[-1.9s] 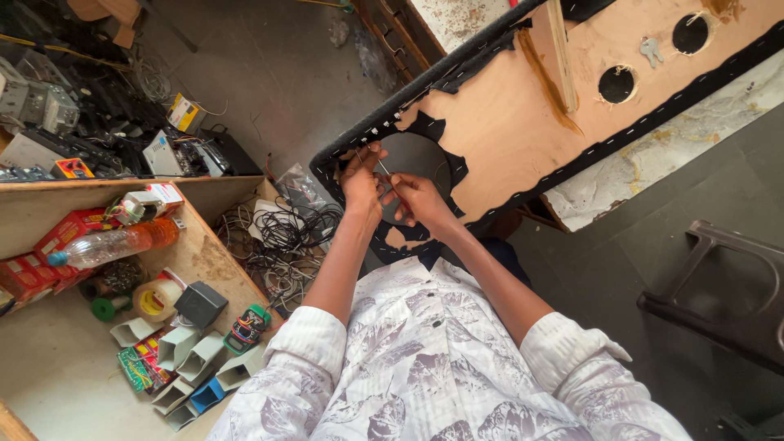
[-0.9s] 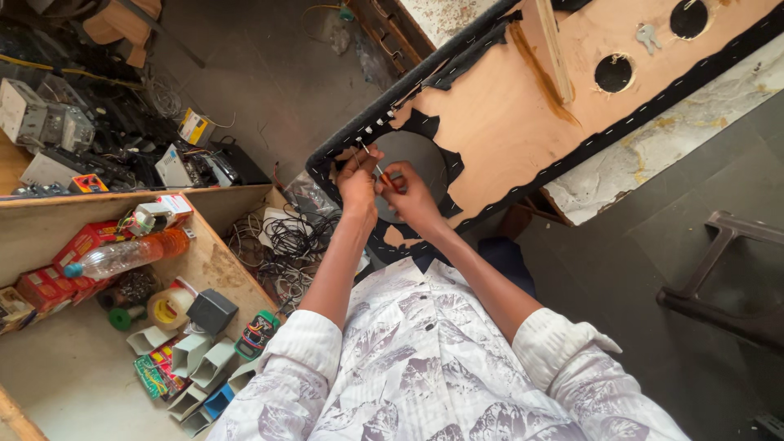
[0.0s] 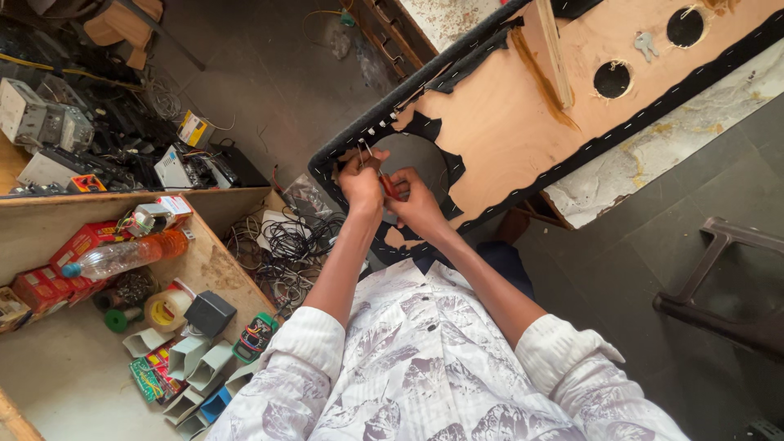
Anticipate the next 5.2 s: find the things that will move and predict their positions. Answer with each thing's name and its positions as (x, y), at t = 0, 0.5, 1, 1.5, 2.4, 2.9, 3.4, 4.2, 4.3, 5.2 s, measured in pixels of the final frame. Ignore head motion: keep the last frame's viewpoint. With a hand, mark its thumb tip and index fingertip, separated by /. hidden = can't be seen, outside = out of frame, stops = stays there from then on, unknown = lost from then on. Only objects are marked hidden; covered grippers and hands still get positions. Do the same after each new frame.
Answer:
left hand: (374, 153)/(378, 151) (375, 154)/(379, 150) (378, 151)/(381, 149) (376, 154)/(378, 152) (369, 164)/(374, 154) stops
right hand: (387, 197)/(389, 184) (394, 185)/(382, 187) (406, 185)/(389, 185) (394, 189)/(392, 182) stops

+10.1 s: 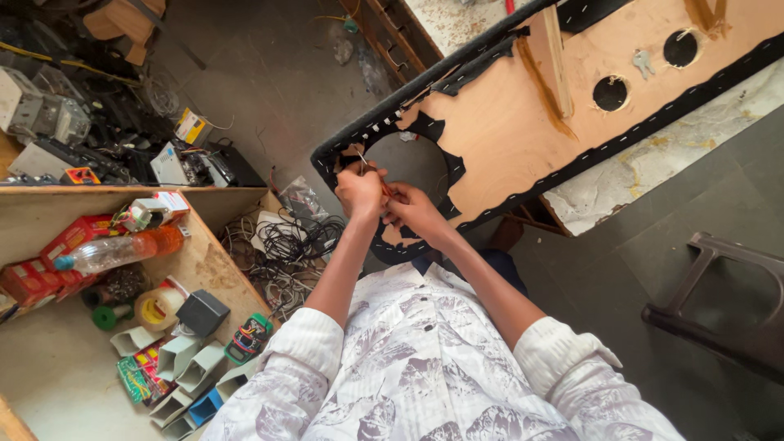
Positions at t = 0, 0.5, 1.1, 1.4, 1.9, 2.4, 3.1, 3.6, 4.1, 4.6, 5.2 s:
red-handled screwdriver: (383, 189) (384, 190) (384, 189) (386, 191) (480, 140) (576, 75) (615, 83) (550, 211) (522, 197) (486, 184) (482, 146)
plywood speaker panel with black felt edging: (581, 97) (581, 97) (581, 97) (581, 97) (594, 78) (615, 90) (637, 78) (611, 107) (611, 107) (611, 107) (584, 127)
left hand: (367, 173)/(373, 166) (370, 168)/(377, 167) (368, 168)/(373, 168) (369, 173)/(373, 165) (352, 160)/(338, 160) (369, 190)/(336, 178) (400, 215)/(368, 210) (505, 240)/(496, 236) (471, 225)/(474, 223) (434, 215)/(442, 204) (411, 176)/(409, 146)
right hand: (386, 198)/(379, 199) (389, 188)/(377, 187) (384, 201)/(382, 187) (384, 203)/(387, 187) (469, 132)/(478, 140) (574, 77)/(588, 77) (608, 86)/(622, 83) (531, 226)/(521, 227) (495, 206)/(493, 206) (463, 188)/(460, 189) (460, 143)/(456, 146)

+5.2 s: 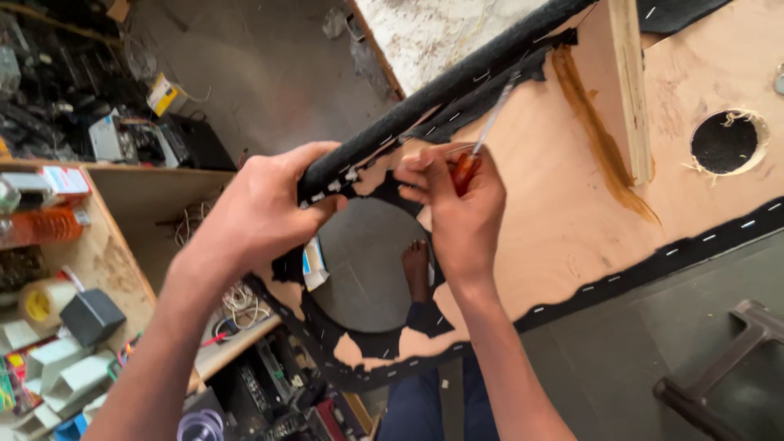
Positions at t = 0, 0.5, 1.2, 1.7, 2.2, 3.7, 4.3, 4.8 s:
red-handled screwdriver: (470, 160) (462, 162) (461, 169) (455, 167) (451, 176) (446, 174) (447, 178) (466, 194)
plywood speaker panel with black felt edging: (655, 141) (670, 152) (674, 157) (676, 154) (674, 153) (681, 153) (679, 140) (675, 149)
left hand: (339, 201)/(343, 148) (338, 194)/(350, 154) (342, 199)/(355, 159) (343, 196)/(360, 157) (344, 195)/(357, 156) (346, 199)/(358, 159) (391, 176)/(407, 116) (385, 171)/(382, 148)
right hand: (431, 150)/(426, 155) (424, 155)/(420, 159) (420, 154)/(419, 155) (422, 150)/(423, 159) (409, 164)/(418, 162) (394, 165)/(407, 164) (400, 173)/(399, 170) (424, 188)/(414, 178)

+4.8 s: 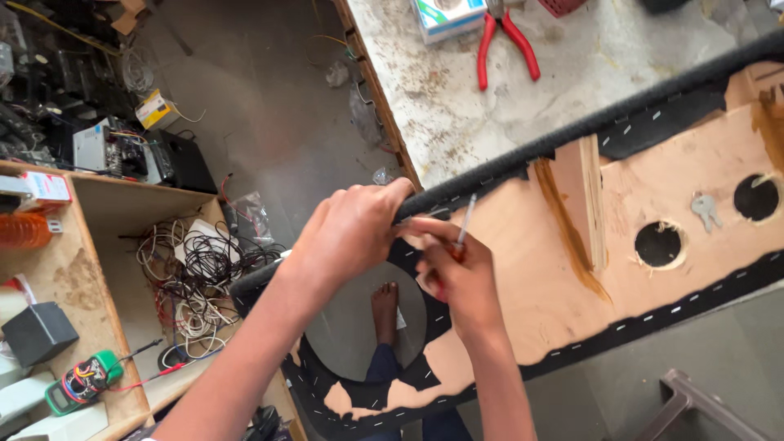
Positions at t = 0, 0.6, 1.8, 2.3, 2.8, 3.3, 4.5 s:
red-handled screwdriver: (458, 246) (507, 269) (554, 291) stops
red-handled pliers: (503, 37) (503, 37) (519, 346) (403, 299) (415, 291) (425, 292) (408, 297)
plywood speaker panel with black felt edging: (622, 227) (666, 228) (667, 248) (671, 245) (674, 244) (673, 247) (662, 249)
left hand: (397, 220)/(396, 202) (394, 230)/(403, 220) (415, 223)/(413, 210) (418, 221)/(423, 197) (426, 220)/(430, 191) (426, 219)/(429, 188) (422, 212)/(421, 190)
right hand: (426, 238)/(417, 228) (512, 287)/(516, 259) (508, 359)/(491, 363) (395, 331)/(396, 329) (407, 311)/(421, 318) (420, 308)/(434, 320) (403, 311)/(415, 324)

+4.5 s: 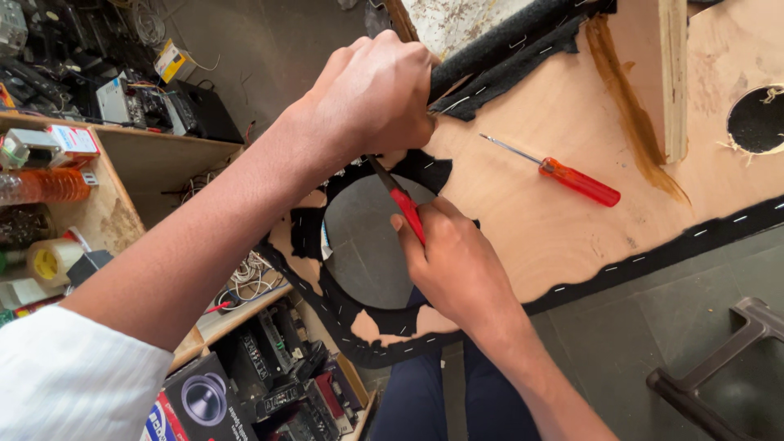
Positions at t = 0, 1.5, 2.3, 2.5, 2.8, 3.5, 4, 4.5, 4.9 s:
red-handled pliers: (403, 202) (394, 210) (394, 206) (399, 202) (398, 200) (416, 189) (415, 192) (414, 193) (404, 199)
plywood speaker panel with black felt edging: (692, 118) (708, 131) (707, 135) (709, 134) (705, 134) (703, 128) (702, 131) (709, 131) (699, 129)
left hand: (415, 113)/(412, 89) (418, 111)/(425, 93) (425, 107)/(433, 86) (422, 107)/(426, 86) (423, 109)/(429, 86) (431, 125)/(422, 92) (451, 128)/(421, 94) (442, 117)/(419, 96) (441, 106)/(420, 94)
right hand: (401, 219)/(417, 234) (392, 235)/(399, 246) (395, 230)/(401, 239) (395, 226)/(402, 238) (391, 220)/(409, 237) (425, 207)/(443, 218) (420, 210)/(434, 218) (427, 218)/(436, 221) (405, 217)/(428, 241)

